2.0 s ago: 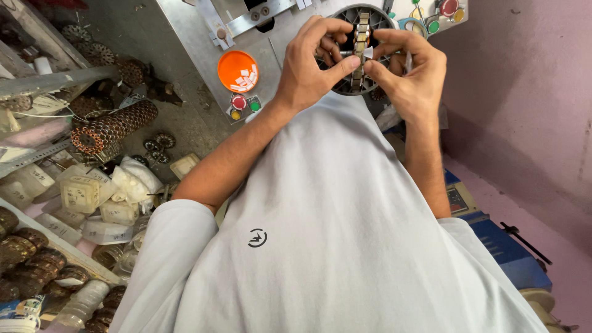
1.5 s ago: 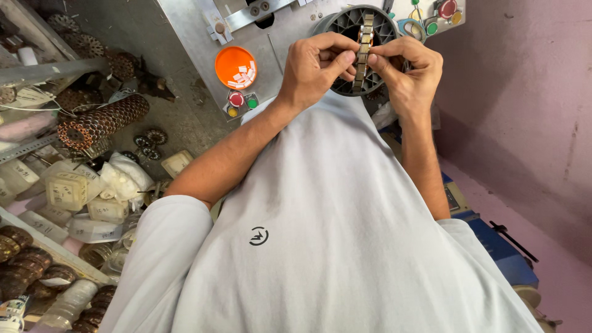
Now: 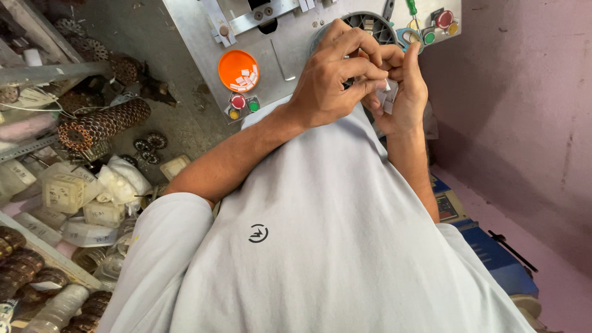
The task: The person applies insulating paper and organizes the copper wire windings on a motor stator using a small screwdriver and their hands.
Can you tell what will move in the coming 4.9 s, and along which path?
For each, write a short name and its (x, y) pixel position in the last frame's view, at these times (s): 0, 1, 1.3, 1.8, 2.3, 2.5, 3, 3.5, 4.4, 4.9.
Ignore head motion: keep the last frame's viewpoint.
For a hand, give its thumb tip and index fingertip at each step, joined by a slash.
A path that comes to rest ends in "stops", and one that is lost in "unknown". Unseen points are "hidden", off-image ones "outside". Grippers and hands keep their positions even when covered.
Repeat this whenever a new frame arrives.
copper-wound motor stator: (368, 28) (368, 28) (368, 28) (368, 28) (358, 68) (357, 69) (363, 59) (363, 59) (363, 58) (357, 57)
white insulating paper piece: (386, 84) (379, 69) (374, 64) (366, 64) (367, 62) (365, 63) (371, 57) (373, 57) hidden hidden
bunch of white insulating papers: (388, 98) (410, 86) (407, 84) hidden hidden hidden (404, 62) (414, 66) (392, 80) (378, 88)
left hand: (385, 82)/(380, 77) (373, 76)/(370, 61) (368, 69)/(366, 62) (357, 69)/(360, 60) (364, 105)/(367, 30) (364, 108)/(366, 32) (365, 89)/(368, 31) (362, 67)/(359, 54) (351, 65)/(359, 48) (369, 79)/(369, 76)
right hand: (421, 45)/(373, 63) (383, 62)/(390, 66) (379, 65)/(388, 66) (367, 63)/(374, 57) (374, 60)/(375, 56) (373, 64)/(373, 58) (373, 55)/(378, 51) (377, 57)/(384, 52) (405, 43)/(388, 45) (401, 46)/(360, 47)

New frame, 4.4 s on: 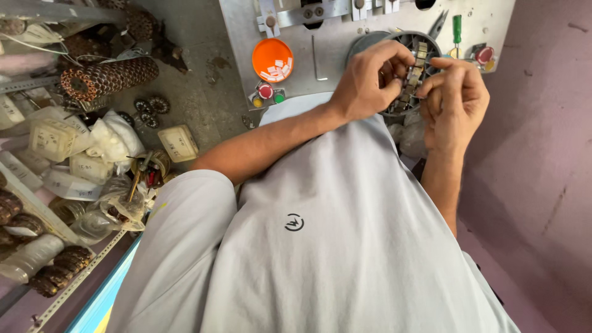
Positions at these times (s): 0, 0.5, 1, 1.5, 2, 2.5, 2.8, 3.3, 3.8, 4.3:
copper-wound motor stator: (415, 72) (411, 71) (406, 69) (407, 83) (421, 71) (421, 69) (419, 72) (419, 72) (412, 76) (411, 78)
white insulating paper piece: hidden hidden hidden hidden hidden (417, 95) (412, 95) (412, 98) (426, 74) (422, 72)
bunch of white insulating papers: (434, 100) (421, 105) (418, 110) (415, 114) (412, 118) (423, 127) (436, 119) (434, 122) hidden hidden
left hand: (397, 76)/(410, 62) (416, 94)/(417, 92) (390, 41)/(376, 26) outside (404, 114)/(414, 103) (408, 95)/(410, 88) (407, 96)/(408, 87) (402, 103)/(405, 99) (407, 96)/(422, 59) (401, 114)/(435, 47)
right hand: (457, 67)/(438, 65) (458, 70)/(412, 60) (432, 73)/(412, 71) (431, 90)/(415, 91) (450, 78)/(404, 76) (445, 93)/(423, 86) (415, 96)/(421, 98) (411, 99)/(418, 100) (430, 79)/(437, 72) (427, 74)/(431, 69)

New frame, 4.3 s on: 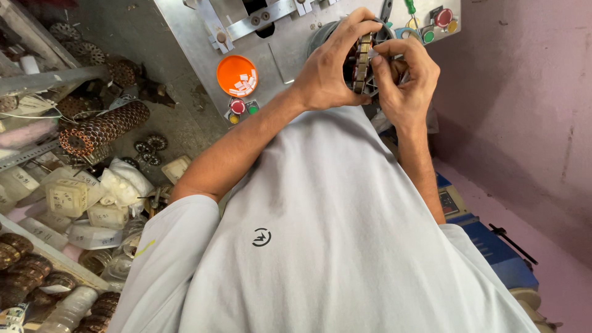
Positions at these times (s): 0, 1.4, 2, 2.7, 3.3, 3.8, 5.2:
copper-wound motor stator: (362, 63) (361, 61) (365, 57) (370, 50) (370, 50) (370, 50) (364, 58)
white insulating paper piece: hidden hidden hidden (367, 69) (384, 72) (382, 54) (372, 58)
left hand: (366, 99)/(376, 28) (351, 64)/(357, 57) (379, 83)/(382, 72) (366, 62)/(366, 58) (376, 77)/(373, 69) (372, 71)/(377, 52) (356, 57)/(358, 50)
right hand: (377, 55)/(380, 50) (367, 65)/(373, 58) (409, 47)/(387, 35) (370, 73)/(383, 69) (386, 72)/(396, 69) (386, 58)/(392, 51) (377, 58)/(382, 53)

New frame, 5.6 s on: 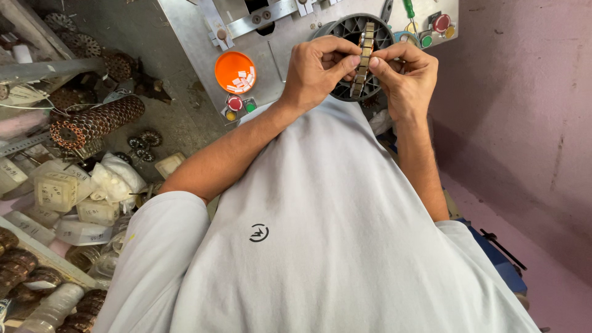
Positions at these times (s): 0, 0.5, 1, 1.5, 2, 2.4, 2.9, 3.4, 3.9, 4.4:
copper-wound motor stator: (364, 59) (364, 62) (366, 29) (366, 29) (366, 29) (366, 29) (366, 29) (366, 29) (353, 57) (357, 48)
white insulating paper piece: hidden hidden hidden (396, 87) (378, 57) (375, 75) (374, 85) (366, 64) (363, 50) (366, 58)
left hand: (358, 59)/(359, 54) (355, 62)/(359, 54) (378, 94)/(377, 87) (379, 87)/(384, 85) (357, 72)/(373, 63) (365, 81)/(363, 65) (362, 88)/(363, 82) (357, 82)/(360, 56) (362, 94)/(362, 22) (361, 82)/(357, 23)
right hand: (372, 58)/(377, 57) (370, 61)/(374, 58) (440, 44)/(372, 45) (407, 45)/(377, 67) (387, 65)/(391, 61) (387, 74)/(391, 70) (380, 87)/(388, 87) (370, 69)/(375, 61) (370, 53)/(369, 49) (366, 61)/(373, 51)

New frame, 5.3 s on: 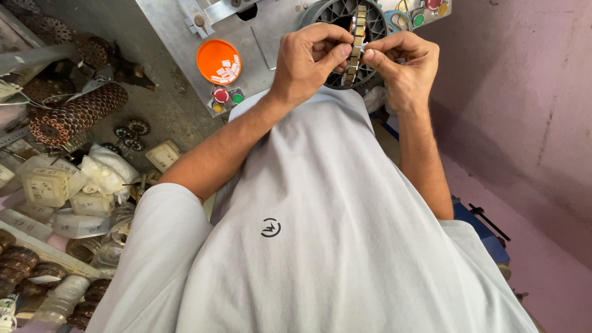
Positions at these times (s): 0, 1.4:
copper-wound motor stator: (355, 46) (366, 11)
left hand: (347, 47)/(350, 39) (379, 81)/(375, 76)
right hand: (365, 50)/(373, 46) (442, 40)/(388, 14)

